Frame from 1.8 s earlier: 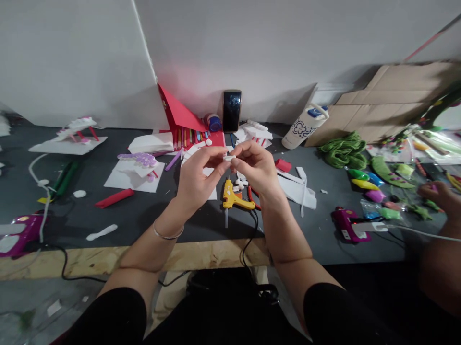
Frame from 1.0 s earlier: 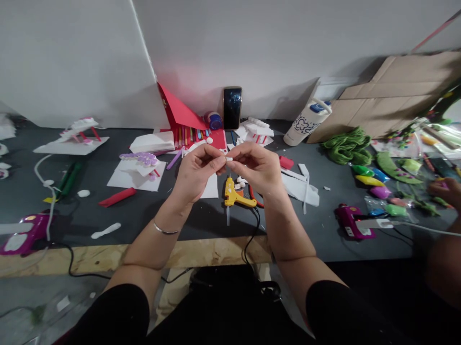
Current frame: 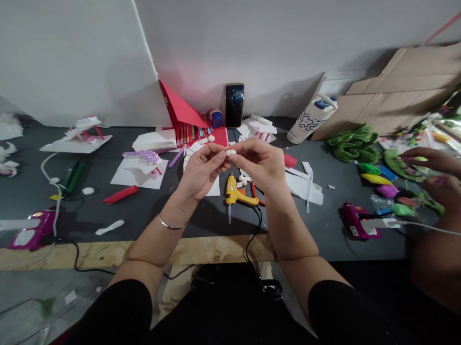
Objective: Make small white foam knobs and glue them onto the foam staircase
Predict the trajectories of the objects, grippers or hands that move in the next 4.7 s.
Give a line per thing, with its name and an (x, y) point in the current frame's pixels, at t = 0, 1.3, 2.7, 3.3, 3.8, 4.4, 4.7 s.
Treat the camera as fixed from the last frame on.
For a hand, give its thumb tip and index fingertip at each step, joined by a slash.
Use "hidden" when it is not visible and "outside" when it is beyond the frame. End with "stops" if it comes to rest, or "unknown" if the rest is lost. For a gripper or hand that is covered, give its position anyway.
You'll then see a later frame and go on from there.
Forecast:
small white foam knob: (231, 152) (231, 152) (232, 149) (223, 153) (225, 154) (232, 164) (224, 149)
left hand: (231, 154)/(223, 155) (234, 152)/(222, 153) (233, 155)/(222, 156) (228, 154)/(225, 151) (234, 155)/(228, 153) (240, 164)/(231, 161) (231, 147)/(224, 148)
right hand: (226, 157)/(227, 154) (229, 156)/(229, 153) (227, 153)/(229, 153) (228, 156)/(227, 153) (227, 153)/(231, 159) (234, 163)/(229, 161) (230, 147)/(230, 150)

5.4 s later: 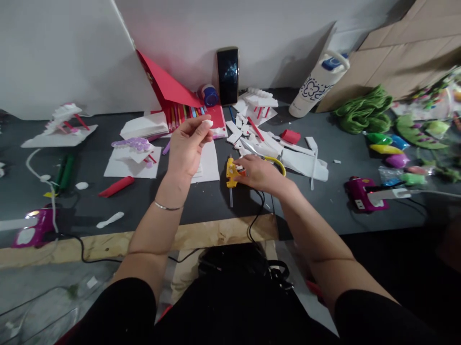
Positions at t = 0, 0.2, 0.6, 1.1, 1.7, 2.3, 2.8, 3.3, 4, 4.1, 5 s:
small white foam knob: (209, 123) (206, 133) (210, 147) (218, 154) (220, 155) (220, 156) (220, 157) (211, 152) (179, 156) (180, 157) (184, 163)
yellow hot glue gun: (233, 173) (233, 174) (238, 171) (258, 170) (257, 171) (255, 173) (259, 172) (249, 170) (240, 171) (238, 166) (242, 173)
left hand: (213, 120)/(209, 119) (210, 131)/(204, 133) (213, 142)/(207, 149) (220, 151)/(215, 157) (225, 152)/(216, 161) (224, 153)/(216, 161) (223, 153)/(215, 161) (213, 147)/(208, 155) (182, 154)/(175, 156) (183, 158)/(178, 158) (182, 167)/(186, 166)
right hand: (236, 175)/(232, 166) (241, 184)/(233, 169) (244, 181)/(243, 170) (252, 178)/(245, 188) (247, 178)/(247, 189) (238, 181)/(245, 191) (245, 179)/(250, 189) (235, 177)/(247, 179) (243, 179)/(239, 169) (234, 182)/(226, 176) (210, 187)/(208, 187)

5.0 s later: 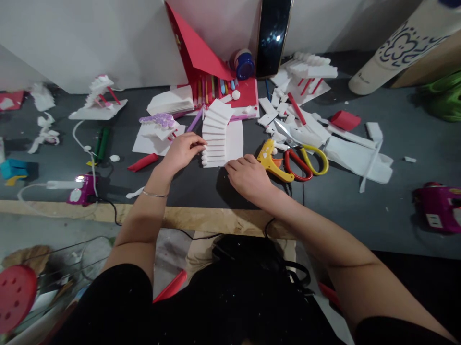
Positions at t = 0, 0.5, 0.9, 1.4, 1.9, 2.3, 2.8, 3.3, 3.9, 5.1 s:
left hand: (203, 148)/(207, 146) (204, 146)/(208, 146) (203, 148)/(209, 149) (204, 148)/(210, 149) (202, 145)/(207, 145) (204, 149)/(206, 149) (200, 143)/(196, 145) (206, 149)/(201, 150) (204, 146)/(196, 149) (203, 146)/(196, 150)

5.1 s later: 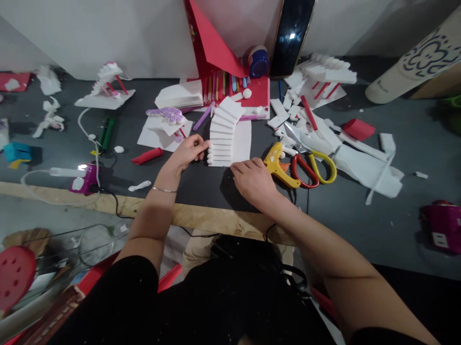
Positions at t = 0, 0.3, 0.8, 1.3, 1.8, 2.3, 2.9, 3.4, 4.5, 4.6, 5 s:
yellow hot glue gun: (276, 163) (276, 163) (276, 163) (276, 163) (275, 163) (261, 159) (241, 153) (240, 153) (254, 148) (253, 149) (246, 154)
left hand: (209, 143)/(202, 147) (209, 144)/(203, 148) (205, 146)/(203, 143) (210, 147)/(216, 146) stops
right hand: (235, 173)/(232, 171) (235, 173)/(232, 170) (236, 173)/(232, 171) (235, 174)/(231, 169) (282, 180)/(283, 161) unknown

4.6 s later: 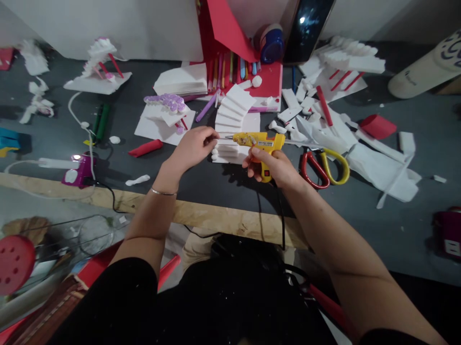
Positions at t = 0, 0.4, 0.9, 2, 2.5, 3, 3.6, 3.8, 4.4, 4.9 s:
yellow hot glue gun: (262, 145) (254, 150) (246, 150) (246, 148) (256, 144) (301, 142) (286, 175) (290, 177) (343, 174) (291, 165)
left hand: (215, 143)/(219, 142) (213, 139)/(219, 141) (211, 140)/(219, 142) (212, 140)/(220, 142) (211, 139)/(218, 138) (200, 121)/(198, 126) (189, 126)/(193, 125) (170, 134)/(175, 124) (277, 179)/(274, 150) (256, 168)/(258, 164)
right hand: (248, 148)/(248, 160) (237, 154)/(239, 163) (228, 155)/(233, 164) (229, 154)/(234, 161) (238, 148)/(242, 160) (278, 151)/(286, 158) (288, 187)/(288, 178) (293, 190)/(293, 179) (337, 187)/(345, 177) (294, 176)/(294, 165)

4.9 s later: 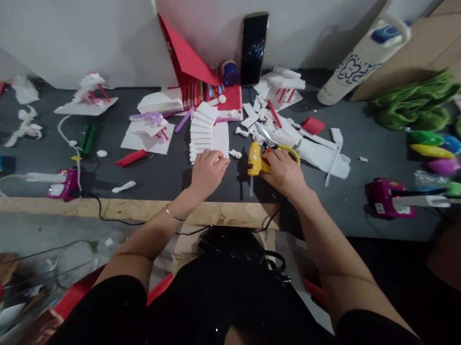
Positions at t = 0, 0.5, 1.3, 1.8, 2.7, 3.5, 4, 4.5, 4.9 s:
white foam sheet: (323, 157) (323, 157) (323, 157) (323, 157) (323, 157) (323, 157) (308, 152) (269, 120) (251, 132)
left hand: (227, 165)/(229, 163) (233, 156)/(235, 155) (236, 153)/(234, 150) (235, 150)/(236, 150) (236, 156)/(241, 154) (233, 152)/(237, 155) (233, 152)/(236, 156) (240, 130)/(239, 127) (251, 130)/(240, 140)
right hand: (261, 170)/(259, 161) (253, 171)/(252, 162) (256, 130)/(255, 131) (270, 117)/(266, 119) (231, 106)/(226, 109) (281, 111)/(274, 113) (303, 161)/(301, 152) (279, 111)/(272, 112) (257, 121)/(257, 124)

